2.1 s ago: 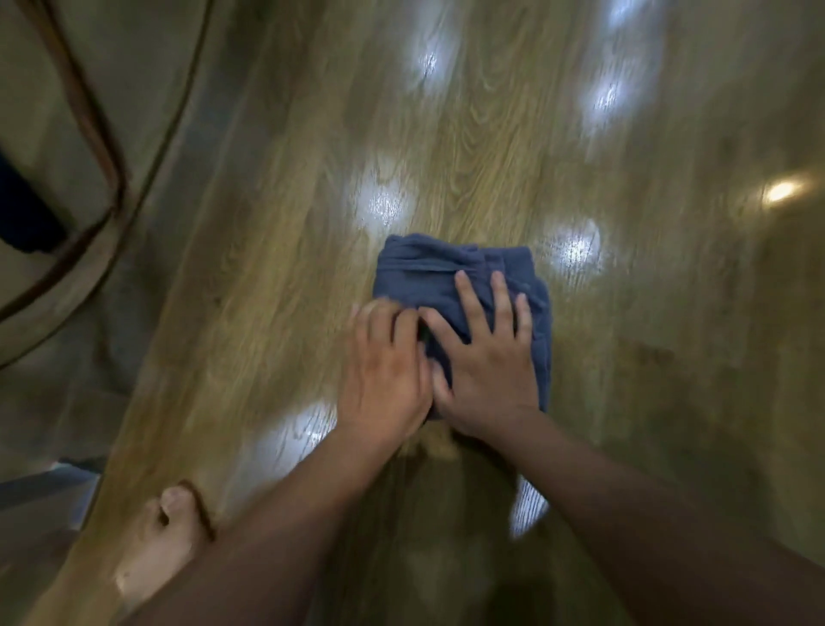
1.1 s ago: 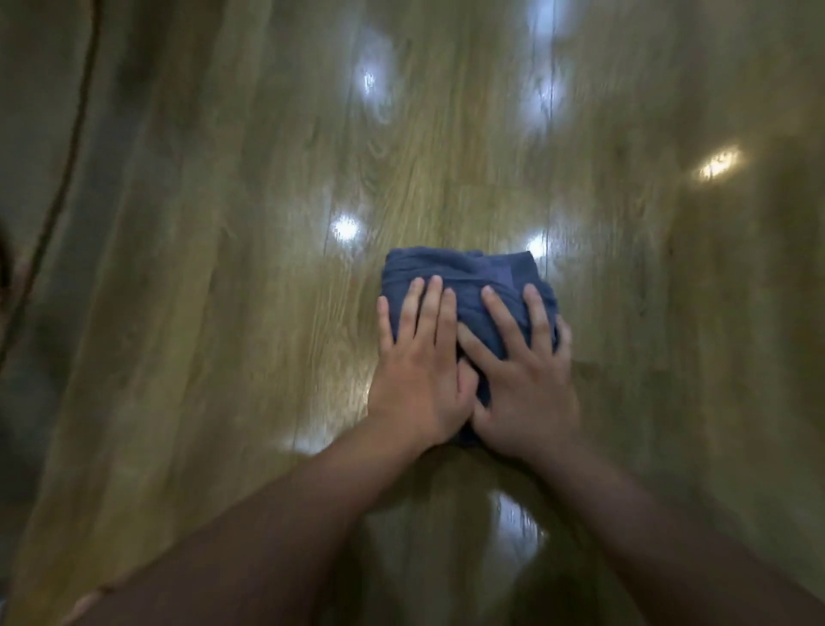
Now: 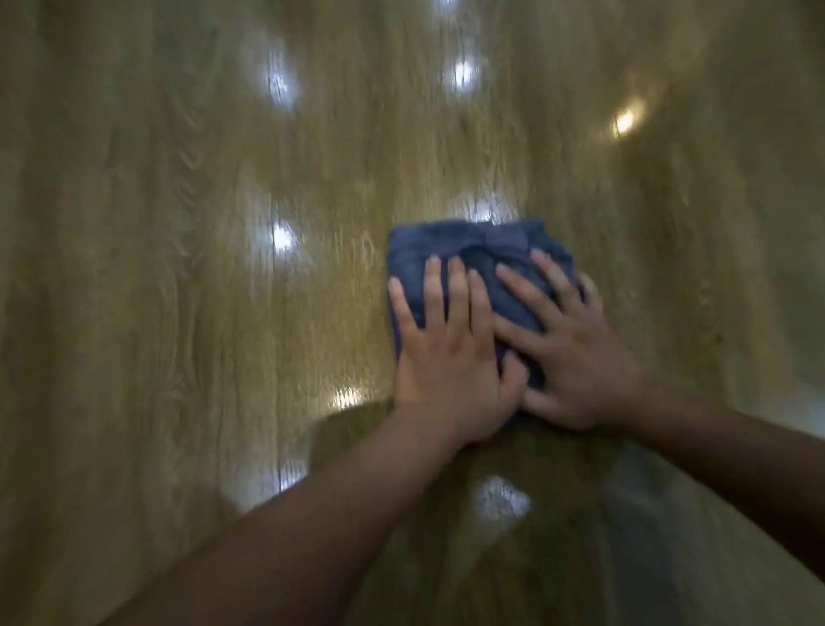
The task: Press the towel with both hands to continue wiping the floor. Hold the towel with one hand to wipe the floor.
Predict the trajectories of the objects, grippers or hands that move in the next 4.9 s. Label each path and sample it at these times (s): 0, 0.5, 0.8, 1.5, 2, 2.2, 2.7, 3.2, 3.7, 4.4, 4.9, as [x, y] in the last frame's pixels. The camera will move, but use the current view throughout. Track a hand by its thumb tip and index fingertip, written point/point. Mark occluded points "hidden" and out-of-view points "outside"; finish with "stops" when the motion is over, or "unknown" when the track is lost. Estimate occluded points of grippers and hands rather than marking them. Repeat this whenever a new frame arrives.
blue folded towel: [482, 316] [520, 216] [613, 422] [238, 468] [59, 519] [73, 456] [100, 108] [113, 177] [231, 166] [418, 80] [437, 83]
left hand: [504, 356]/[461, 285] [529, 241]/[515, 175] [629, 475]/[636, 392] [228, 531]/[221, 444] [156, 511]/[112, 436] [169, 442]/[118, 369] [165, 93]/[126, 43] [184, 188]/[152, 140] [309, 146]/[254, 111] [401, 206]/[373, 154] [401, 206]/[373, 154]
right hand: [499, 375]/[474, 307] [519, 265]/[524, 209] [597, 489]/[620, 427] [229, 553]/[225, 467] [181, 483]/[168, 415] [273, 295]/[287, 236] [274, 296]/[287, 237] [276, 264]/[288, 204] [461, 241]/[486, 190] [464, 236]/[485, 189] [388, 79]/[405, 24]

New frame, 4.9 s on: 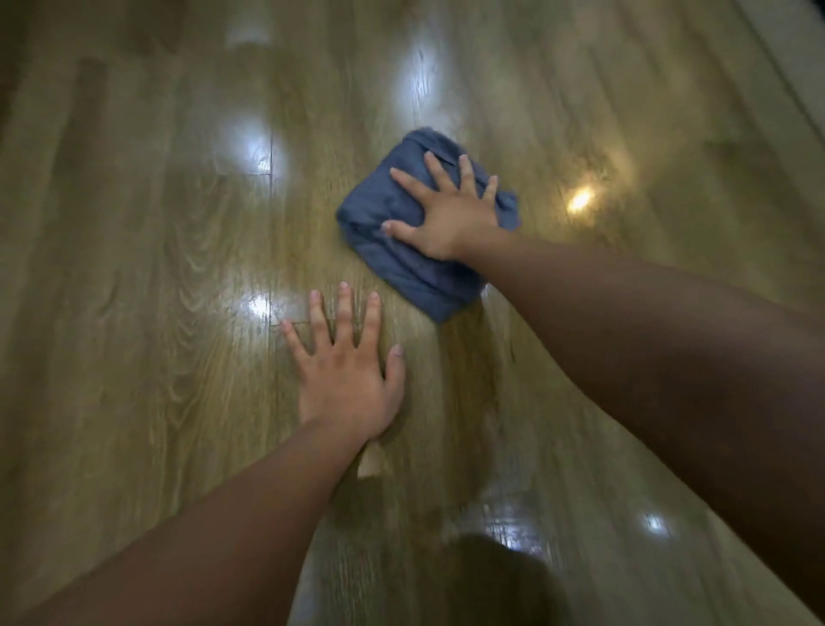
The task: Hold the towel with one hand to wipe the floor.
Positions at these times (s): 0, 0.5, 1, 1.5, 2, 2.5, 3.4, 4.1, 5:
blue folded towel: [425, 223] [629, 283] [692, 388] outside [733, 476] [763, 601] [742, 621] [84, 498] outside
left hand: [396, 342]/[369, 290] [396, 339]/[368, 286] [414, 355]/[380, 299] outside/[545, 498] outside/[545, 498] outside/[428, 562] outside outside outside
right hand: [382, 225]/[395, 175] [580, 264]/[611, 235] [659, 402]/[674, 344] outside [689, 521]/[702, 454] outside/[727, 559] outside/[693, 600] [54, 602]/[45, 508] outside

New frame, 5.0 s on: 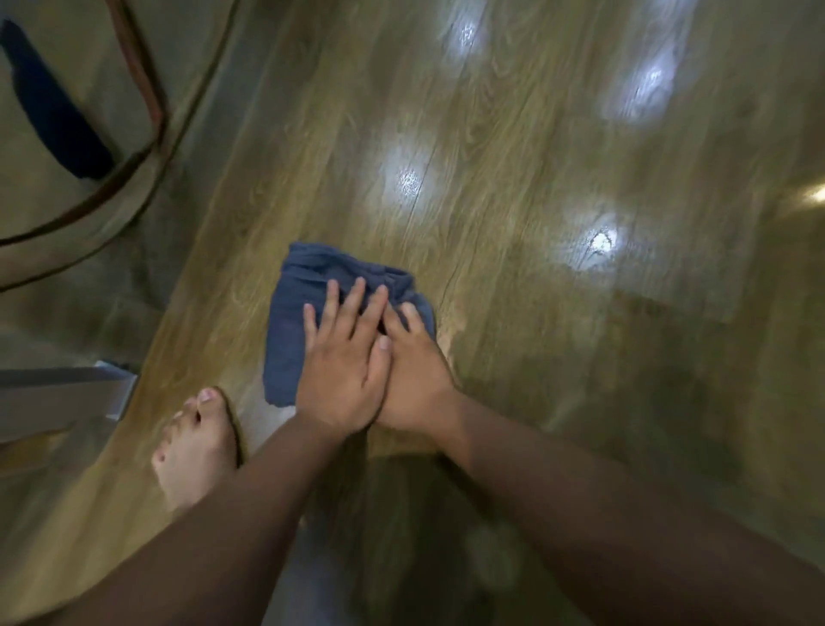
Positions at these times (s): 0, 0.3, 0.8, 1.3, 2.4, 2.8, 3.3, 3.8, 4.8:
blue folded towel: [348, 329] [554, 269] [404, 407] [420, 153] [440, 220] [441, 217] [447, 133] [445, 93] [445, 166]
left hand: [383, 336]/[381, 289] [621, 294]/[621, 243] [371, 426]/[374, 382] [397, 157]/[391, 125] [433, 237]/[424, 205] [433, 234]/[421, 202] [439, 138]/[430, 114] [439, 101]/[432, 83] [427, 178]/[427, 154]
right hand: [351, 382]/[346, 316] [551, 325]/[556, 251] [402, 494]/[377, 430] [413, 200]/[405, 142] [441, 277]/[434, 221] [446, 278]/[433, 225] [451, 188]/[438, 133] [453, 149]/[441, 89] [430, 227]/[428, 174]

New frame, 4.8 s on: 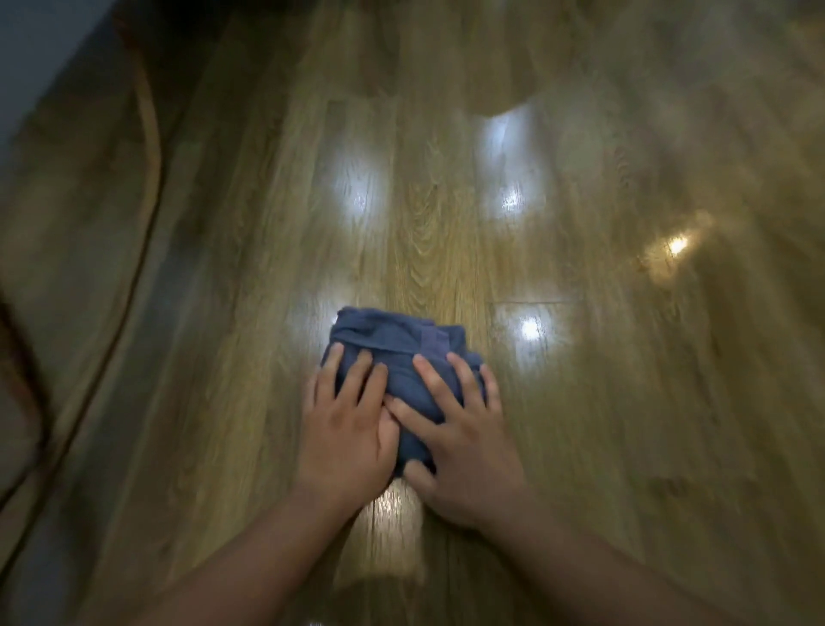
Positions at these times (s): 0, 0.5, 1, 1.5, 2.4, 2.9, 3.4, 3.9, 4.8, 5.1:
blue folded towel: [400, 387] [395, 221] [514, 388] [556, 339] [679, 362] [690, 228] [656, 178] [674, 339] [804, 202] [518, 196]
left hand: [385, 411]/[375, 375] [384, 222]/[374, 193] [507, 410]/[498, 357] [549, 356]/[528, 319] [633, 388]/[631, 342] [582, 304]/[574, 265] [577, 310]/[573, 269] [574, 312]/[568, 274] [580, 308]/[570, 273] [573, 309]/[563, 280]
right hand: [404, 462]/[384, 401] [407, 250]/[391, 217] [533, 450]/[509, 399] [582, 372]/[554, 351] [694, 388]/[688, 349] [651, 223]/[671, 195] [623, 193]/[649, 161] [639, 351]/[663, 316] [756, 187]/[803, 181] [516, 232]/[503, 193]

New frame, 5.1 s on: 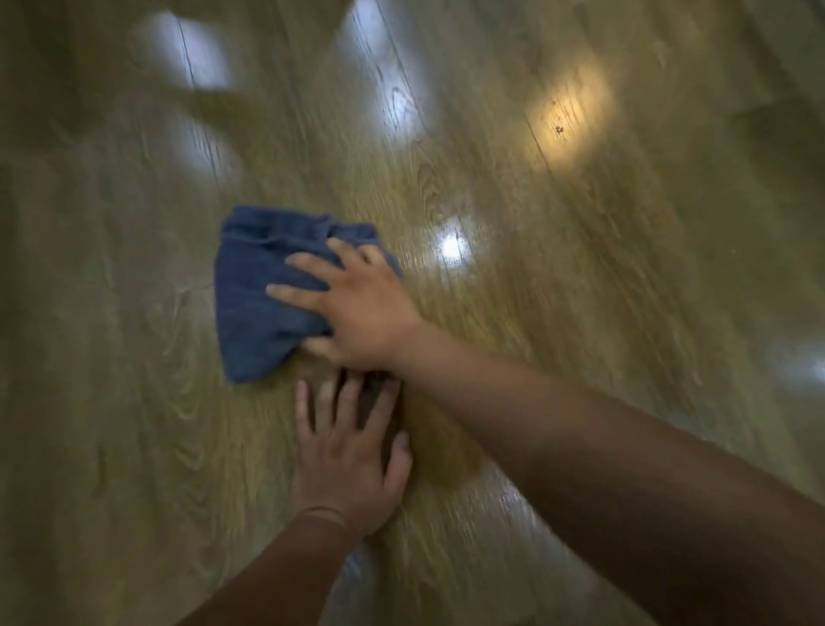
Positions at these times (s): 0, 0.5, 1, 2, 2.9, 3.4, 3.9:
blue folded towel: [299, 287] [370, 234] [582, 251] outside [118, 609] outside outside
left hand: [396, 433]/[384, 383] [400, 437]/[388, 377] [402, 432]/[390, 371] [51, 612]/[40, 556] outside outside outside
right hand: [308, 341]/[278, 287] [346, 279]/[348, 216] [549, 264]/[591, 220] outside outside/[40, 577] outside outside

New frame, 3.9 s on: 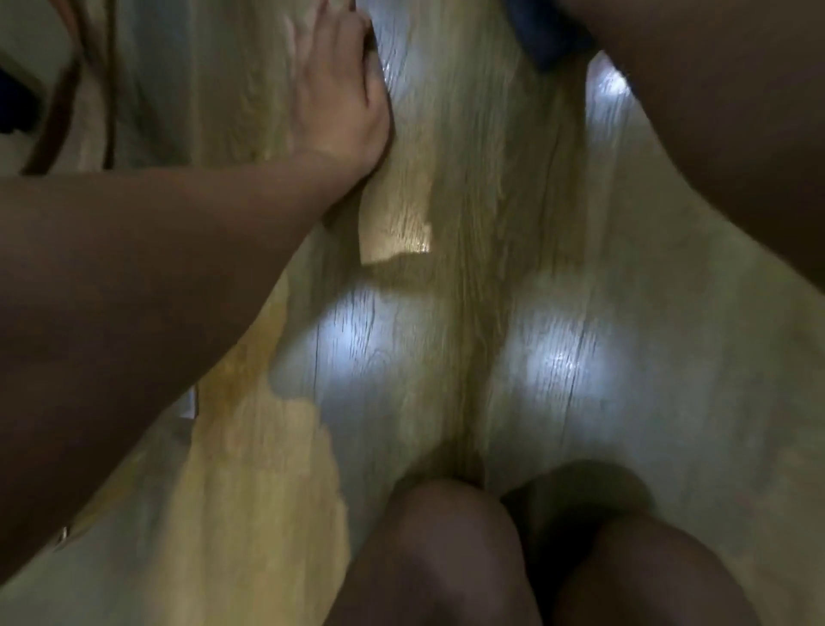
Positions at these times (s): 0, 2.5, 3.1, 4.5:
blue folded towel: [548, 28] outside outside outside
left hand: [364, 56]/[360, 41] outside outside outside
right hand: [449, 61]/[494, 69] outside outside outside

